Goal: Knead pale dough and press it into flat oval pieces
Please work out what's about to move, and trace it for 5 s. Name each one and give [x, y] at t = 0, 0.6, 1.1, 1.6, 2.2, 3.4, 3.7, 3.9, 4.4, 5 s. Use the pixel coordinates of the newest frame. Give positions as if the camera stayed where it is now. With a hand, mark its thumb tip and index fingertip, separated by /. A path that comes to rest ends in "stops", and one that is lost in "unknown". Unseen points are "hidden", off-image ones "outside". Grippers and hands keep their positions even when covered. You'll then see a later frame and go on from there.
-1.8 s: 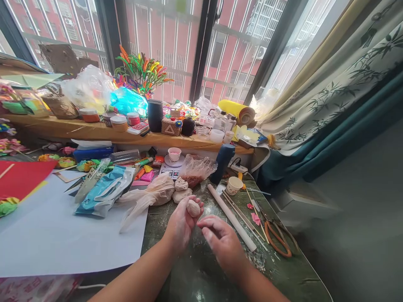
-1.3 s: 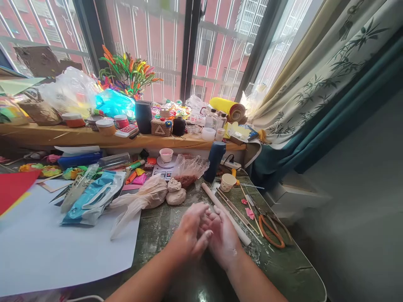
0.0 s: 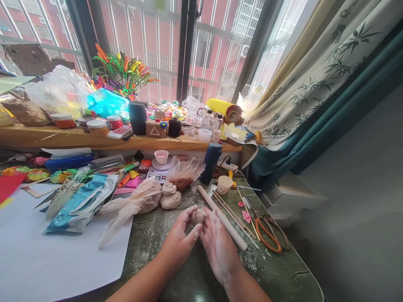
pale dough ball: [198, 217] [212, 236] [191, 227] [169, 218] [218, 232] [215, 230] [218, 234] [229, 217] [176, 222] [186, 222]
left hand: [201, 225]/[199, 209] [199, 228]/[200, 213] [192, 216]/[194, 215] [162, 196]/[171, 212] [188, 216]/[194, 209] [213, 246]/[221, 224] [181, 207]/[191, 201] [172, 200]/[185, 200] [175, 200]/[180, 214] [173, 205]/[193, 205]
right hand: [214, 212]/[205, 210] [215, 210]/[213, 229] [209, 207]/[185, 212] [208, 211]/[195, 215] [220, 207]/[217, 229] [221, 207]/[215, 220] [220, 208]/[219, 231] [231, 216]/[228, 208] [202, 224]/[196, 216] [194, 240]/[193, 217]

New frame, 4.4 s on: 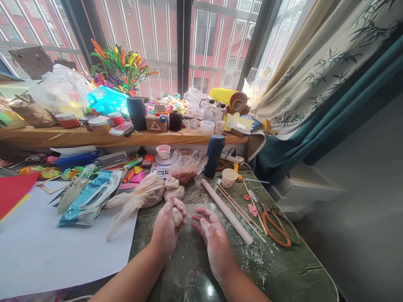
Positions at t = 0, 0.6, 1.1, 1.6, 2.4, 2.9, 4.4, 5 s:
pale dough ball: [177, 217] [187, 216] [195, 216] [193, 213] [187, 207] [189, 211] [183, 215] [207, 226]
left hand: [175, 195]/[181, 209] [173, 200]/[195, 199] [172, 199]/[191, 198] [167, 198]/[187, 197] [162, 198]/[184, 195] [166, 198]/[187, 196] [195, 211]/[191, 214] [215, 248]/[215, 227]
right hand: [204, 219]/[198, 211] [196, 234]/[194, 212] [223, 178]/[228, 183] [221, 173]/[226, 182] [161, 278]/[167, 230] [156, 265]/[171, 219] [215, 211]/[198, 211] [215, 211]/[203, 214]

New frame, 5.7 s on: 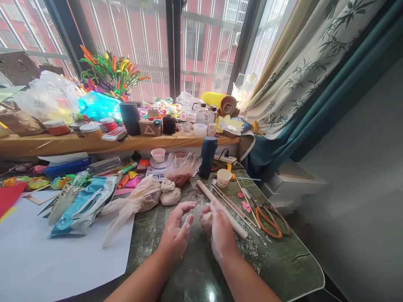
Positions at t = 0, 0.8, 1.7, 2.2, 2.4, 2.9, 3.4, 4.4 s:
pale dough ball: [207, 220] hidden [213, 221] [223, 229] [220, 232] [180, 219] [176, 223] [232, 221]
left hand: [193, 216]/[196, 207] [195, 223]/[192, 236] [192, 214]/[197, 204] [191, 215]/[198, 207] [190, 215]/[198, 208] [173, 200]/[183, 208] [171, 199]/[174, 226] [187, 206]/[191, 209]
right hand: [210, 203]/[203, 211] [204, 224]/[196, 219] [209, 214]/[210, 209] [227, 203]/[226, 226] [223, 206]/[223, 230] [196, 229]/[193, 208] [214, 209]/[204, 209] [227, 200]/[233, 213]

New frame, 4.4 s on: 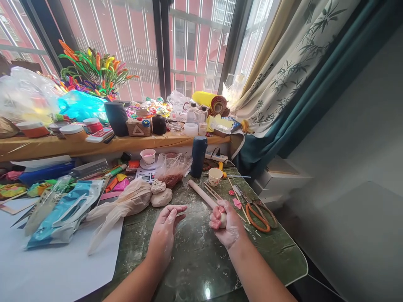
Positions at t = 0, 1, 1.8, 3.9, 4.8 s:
pale dough ball: [222, 220] [163, 226] [215, 237] [182, 219] [174, 222]
left hand: [177, 208]/[181, 210] [158, 202]/[159, 229] [170, 205]/[176, 207] [178, 207]/[187, 208] [183, 216]/[181, 212]
right hand: [217, 200]/[223, 211] [183, 237]/[179, 228] [209, 209]/[215, 232] [187, 220]/[185, 206] [202, 217]/[199, 213]

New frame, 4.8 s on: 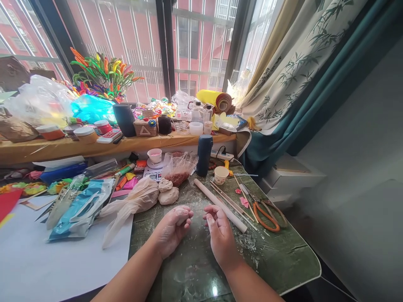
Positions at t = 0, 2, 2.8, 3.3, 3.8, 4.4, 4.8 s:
pale dough ball: [181, 220] [201, 216] [174, 226] [210, 223] [215, 229] [190, 224] [174, 221]
left hand: [190, 214]/[188, 210] [189, 204]/[198, 203] [164, 195]/[174, 215] [206, 241]/[213, 222] [192, 218]/[196, 209] [188, 206]/[185, 223] [168, 198]/[177, 221]
right hand: [209, 215]/[205, 211] [198, 218]/[196, 202] [192, 227]/[192, 214] [214, 202]/[209, 207] [215, 198]/[218, 221] [204, 204]/[192, 213] [200, 215]/[197, 216]

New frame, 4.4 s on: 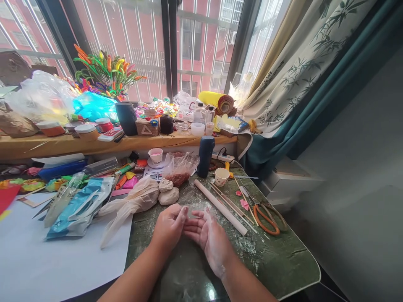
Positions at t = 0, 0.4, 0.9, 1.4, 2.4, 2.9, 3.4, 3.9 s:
pale dough ball: [191, 225] [175, 222] [214, 222] [211, 224] [174, 224] [181, 212] stops
left hand: [189, 207]/[186, 225] [170, 199]/[178, 222] [195, 232]/[202, 211] [164, 197]/[183, 197] [164, 198]/[174, 213] [165, 199]/[180, 197] [158, 201]/[179, 197] [159, 200]/[181, 196]
right hand: [206, 206]/[193, 214] [201, 217]/[198, 218] [219, 200]/[215, 211] [211, 199]/[212, 214] [217, 175]/[216, 175] [213, 179]/[214, 176] [162, 282]/[162, 234] [157, 290]/[163, 232]

